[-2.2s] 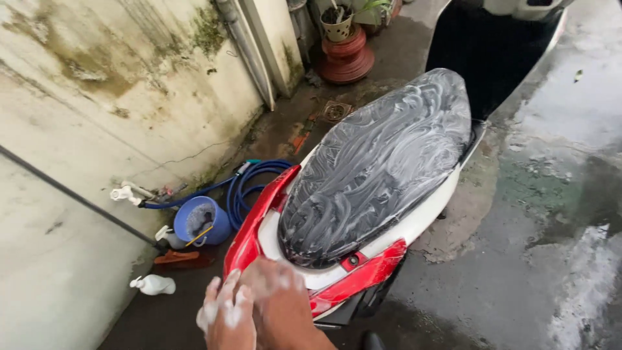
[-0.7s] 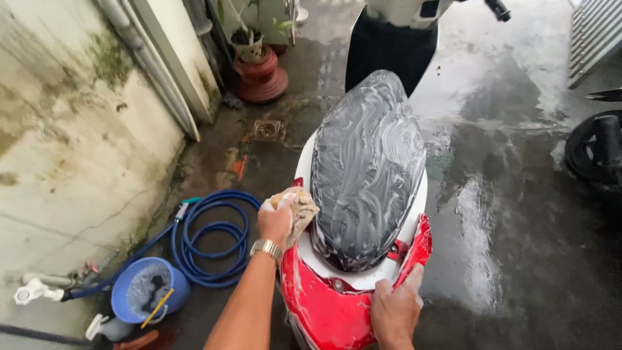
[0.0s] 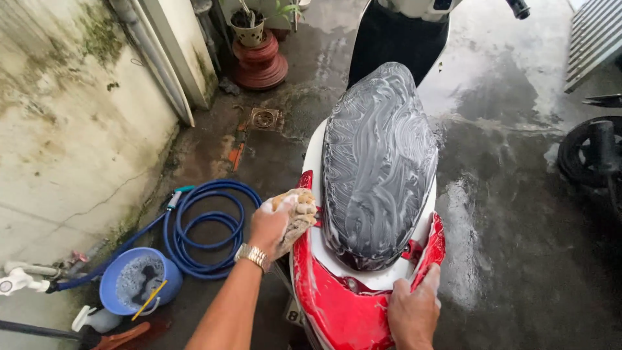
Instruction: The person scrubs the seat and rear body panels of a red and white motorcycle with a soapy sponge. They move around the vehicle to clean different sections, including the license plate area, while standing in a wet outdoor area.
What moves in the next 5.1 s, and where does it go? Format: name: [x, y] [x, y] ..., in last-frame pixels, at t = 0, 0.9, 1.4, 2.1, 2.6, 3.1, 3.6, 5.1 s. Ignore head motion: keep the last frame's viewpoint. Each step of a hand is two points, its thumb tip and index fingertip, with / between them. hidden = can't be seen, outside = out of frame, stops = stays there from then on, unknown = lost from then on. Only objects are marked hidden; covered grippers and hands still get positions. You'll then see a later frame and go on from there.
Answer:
soapy yellow sponge: [296, 214] [312, 271] [285, 271] [288, 313] [300, 339] outside [368, 314] [440, 224]
left hand: [290, 206]/[288, 206] [326, 267]/[296, 243] [280, 268]/[282, 260] [302, 300]/[302, 285] [309, 347]/[295, 331] [324, 318]/[327, 317] [378, 322]/[366, 290] unknown
right hand: [407, 285]/[438, 267] [407, 284]/[438, 266] [406, 285]/[434, 267] [409, 287]/[432, 266] [407, 290]/[398, 267] [404, 289]/[399, 272] [405, 288]/[395, 273] [449, 226]/[447, 225]

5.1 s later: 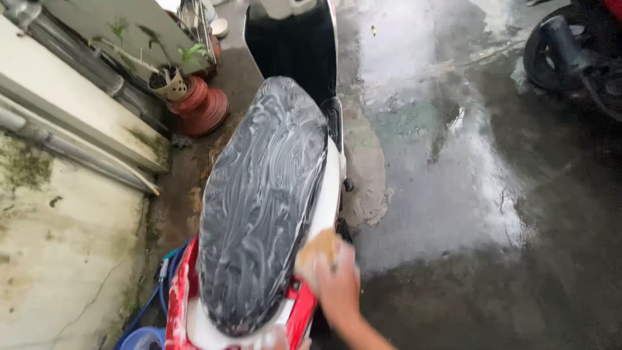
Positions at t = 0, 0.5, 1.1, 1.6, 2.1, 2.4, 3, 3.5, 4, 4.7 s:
soapy yellow sponge: [319, 253] [335, 253] [307, 307] outside outside outside [176, 324] [165, 295] [167, 258] [240, 279]
right hand: [322, 256]/[334, 248] [338, 262]/[347, 256] [305, 321]/[316, 299] outside outside outside outside outside/[288, 349] outside outside

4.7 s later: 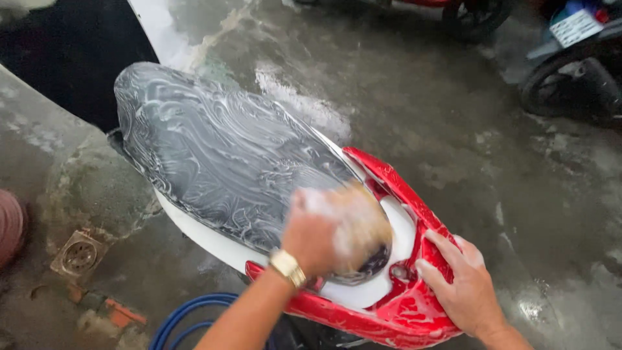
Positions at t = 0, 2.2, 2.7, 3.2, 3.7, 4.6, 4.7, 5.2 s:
soapy yellow sponge: [358, 224] [274, 137] [288, 143] [273, 186] [319, 219] [315, 175] [328, 153] [208, 81]
left hand: [361, 237]/[357, 209] [276, 112]/[269, 131] [197, 174]/[205, 139] [247, 194]/[223, 139] [250, 185]/[226, 131] [248, 187]/[222, 133] [247, 183]/[218, 124] [246, 190]/[223, 131]
right hand: [424, 268]/[429, 236] [390, 278]/[415, 257] [272, 145]/[291, 143] [253, 197]/[269, 181] [353, 223]/[376, 230] [311, 173]/[335, 162] [318, 151]/[339, 144] [203, 90]/[196, 84]

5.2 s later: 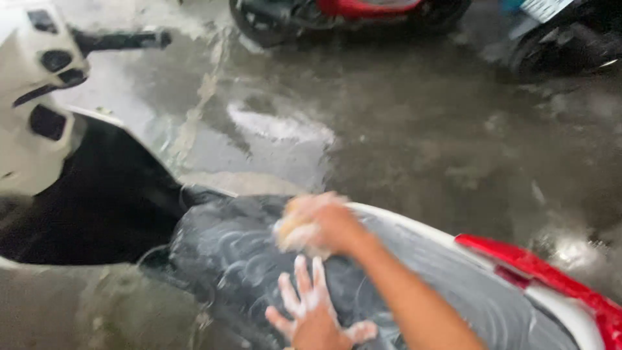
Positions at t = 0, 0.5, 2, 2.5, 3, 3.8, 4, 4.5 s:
soapy yellow sponge: [295, 226] [352, 276] [217, 203] [176, 238] [200, 220] [169, 229] [169, 261] [333, 314]
left hand: [376, 331]/[312, 261] [350, 321]/[374, 267] [221, 200]/[235, 195] [170, 240]/[155, 234] [197, 215]/[212, 205] [163, 224]/[170, 209] [179, 259]/[181, 249] [297, 311]/[298, 250]
right hand: [295, 240]/[283, 235] [355, 307]/[356, 276] unknown

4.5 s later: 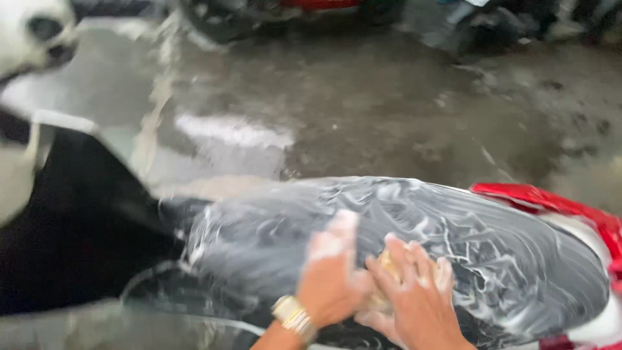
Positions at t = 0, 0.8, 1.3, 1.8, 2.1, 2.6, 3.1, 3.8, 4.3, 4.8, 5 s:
soapy yellow sponge: [386, 277] [552, 309] outside [560, 212] outside outside outside outside outside outside [584, 214]
left hand: [366, 276]/[353, 217] [435, 338]/[430, 272] outside/[504, 276] [536, 341]/[558, 271] [522, 333]/[558, 264] [560, 324]/[598, 277] [588, 325]/outside [574, 322]/outside [586, 319]/outside [583, 326]/outside [596, 320]/[598, 275]
right hand: [361, 319]/[369, 263] [549, 306]/[576, 305] outside [553, 220]/[548, 213] outside outside outside outside outside outside [587, 216]/[565, 197]

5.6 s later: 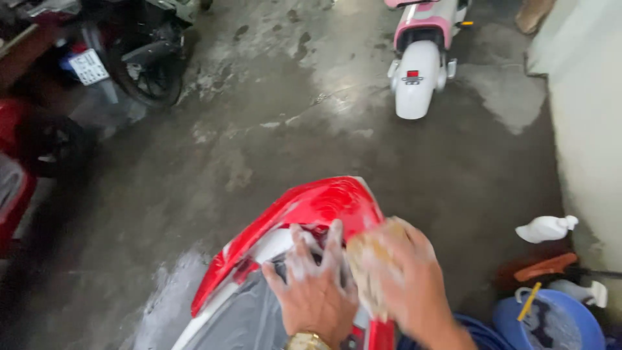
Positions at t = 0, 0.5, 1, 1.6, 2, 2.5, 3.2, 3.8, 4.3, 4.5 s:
soapy yellow sponge: [374, 261] [375, 260] [401, 271] [431, 331] outside [279, 341] outside outside outside outside
left hand: [352, 279]/[337, 223] [349, 265]/[335, 226] [363, 264]/[337, 223] [342, 338]/[318, 289] outside outside outside outside outside outside
right hand: [370, 262]/[373, 236] [375, 257]/[386, 235] [407, 259]/[415, 241] [442, 324]/[441, 304] outside [289, 342]/[282, 303] outside outside outside outside

